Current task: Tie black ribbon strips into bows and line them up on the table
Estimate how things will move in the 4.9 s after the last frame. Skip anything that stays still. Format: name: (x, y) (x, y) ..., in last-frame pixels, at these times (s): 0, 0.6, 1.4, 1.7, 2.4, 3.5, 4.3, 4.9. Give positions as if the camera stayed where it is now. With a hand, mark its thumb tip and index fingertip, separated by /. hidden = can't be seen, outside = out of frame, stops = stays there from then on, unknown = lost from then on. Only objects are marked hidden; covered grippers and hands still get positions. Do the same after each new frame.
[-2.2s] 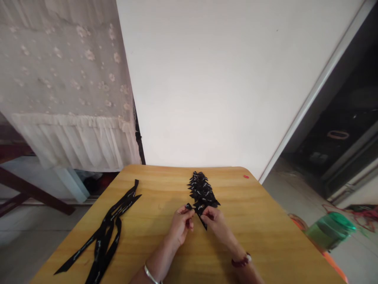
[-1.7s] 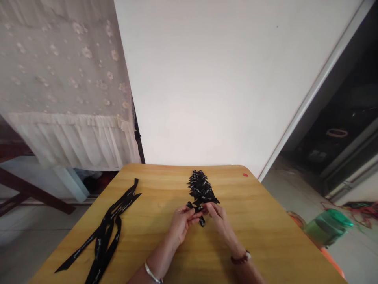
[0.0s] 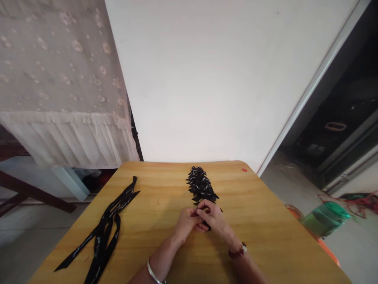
black ribbon bow with white lettering: (200, 211) (199, 210) (200, 207) (200, 207) (201, 204) (199, 205) (195, 204) (195, 204)
left hand: (207, 215)/(207, 218) (206, 215)/(206, 218) (199, 205)/(197, 208) (198, 204)/(197, 206) (201, 207)/(204, 203) (199, 208)/(199, 206) (195, 204)/(193, 205) (194, 204)/(193, 204)
right hand: (199, 209)/(199, 212) (199, 208)/(200, 213) (203, 201)/(206, 211) (201, 203)/(203, 210) (206, 201)/(203, 204) (203, 204)/(201, 207) (202, 202)/(203, 214) (200, 207)/(197, 212)

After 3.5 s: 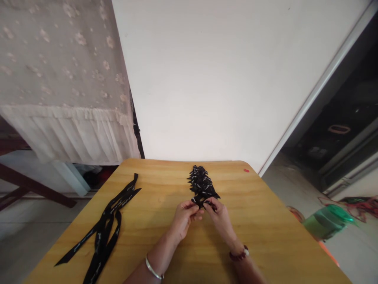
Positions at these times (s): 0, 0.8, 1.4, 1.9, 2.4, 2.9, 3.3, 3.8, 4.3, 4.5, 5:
right hand: (205, 203)/(203, 206) (204, 202)/(205, 213) (202, 206)/(199, 211) (204, 203)/(206, 213) (206, 202)/(208, 212) (206, 200)/(208, 211) (207, 200)/(203, 206) (206, 203)/(205, 204) (205, 203)/(204, 205) (201, 205)/(202, 209) (202, 203)/(204, 211)

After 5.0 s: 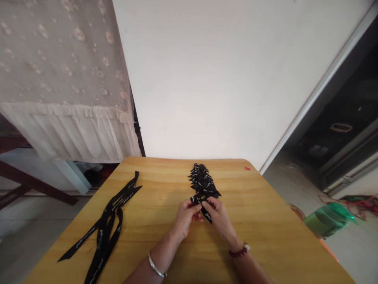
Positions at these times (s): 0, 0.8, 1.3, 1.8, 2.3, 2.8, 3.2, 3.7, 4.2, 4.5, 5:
left hand: (203, 206)/(202, 205) (201, 204)/(200, 202) (202, 205)/(202, 205) (202, 205)/(202, 204) (202, 206)/(202, 206) (197, 198)/(195, 205) (195, 198)/(194, 198) (202, 205)/(201, 205) (195, 199)/(192, 202) (196, 200)/(195, 199) (201, 205)/(200, 203)

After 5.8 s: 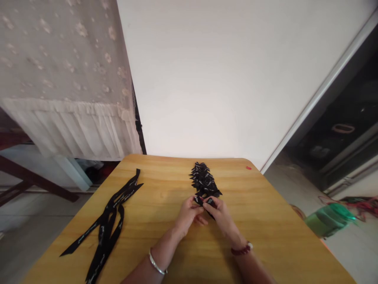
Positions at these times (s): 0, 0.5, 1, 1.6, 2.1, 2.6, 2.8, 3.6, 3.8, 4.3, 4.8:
left hand: (206, 208)/(204, 201) (198, 196)/(197, 203) (198, 198)/(194, 206) (205, 207)/(203, 204) (204, 204)/(200, 207) (202, 202)/(198, 206) (203, 202)/(201, 204) (202, 202)/(203, 198) (205, 206)/(205, 196) (201, 199)/(201, 199) (200, 200)/(198, 203)
right hand: (203, 202)/(204, 206) (203, 203)/(205, 207) (202, 204)/(204, 207) (204, 202)/(206, 204) (206, 199)/(207, 207) (206, 199)/(208, 206) (206, 199)/(208, 205) (210, 198)/(210, 200) (208, 200)/(206, 200) (208, 203)/(201, 203) (206, 204)/(205, 194)

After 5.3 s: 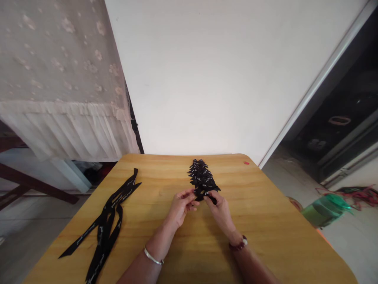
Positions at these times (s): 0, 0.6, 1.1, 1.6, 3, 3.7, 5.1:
black ribbon bow with white lettering: (202, 196) (199, 197) (198, 198) (197, 197) (202, 205) (202, 200) (203, 198)
left hand: (196, 196)/(196, 191) (200, 200)/(199, 200) (197, 197)/(196, 201) (196, 195)/(192, 196) (207, 209)/(207, 209) (203, 202)/(202, 202) (203, 203)/(201, 202)
right hand: (206, 197)/(205, 198) (202, 198)/(202, 205) (207, 193)/(202, 204) (200, 201)/(204, 208) (202, 198)/(201, 202) (213, 189)/(206, 197) (203, 197)/(205, 200)

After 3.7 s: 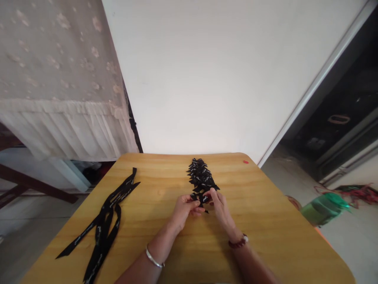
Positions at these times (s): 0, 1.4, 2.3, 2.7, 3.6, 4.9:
left hand: (202, 201)/(201, 201) (202, 202)/(200, 201) (198, 198)/(198, 195) (197, 197)/(195, 199) (195, 194)/(194, 193) (196, 196)/(192, 197)
right hand: (212, 188)/(205, 196) (202, 197)/(204, 199) (205, 194)/(205, 195) (199, 201)/(199, 200) (203, 195)/(204, 201) (200, 199)/(201, 204)

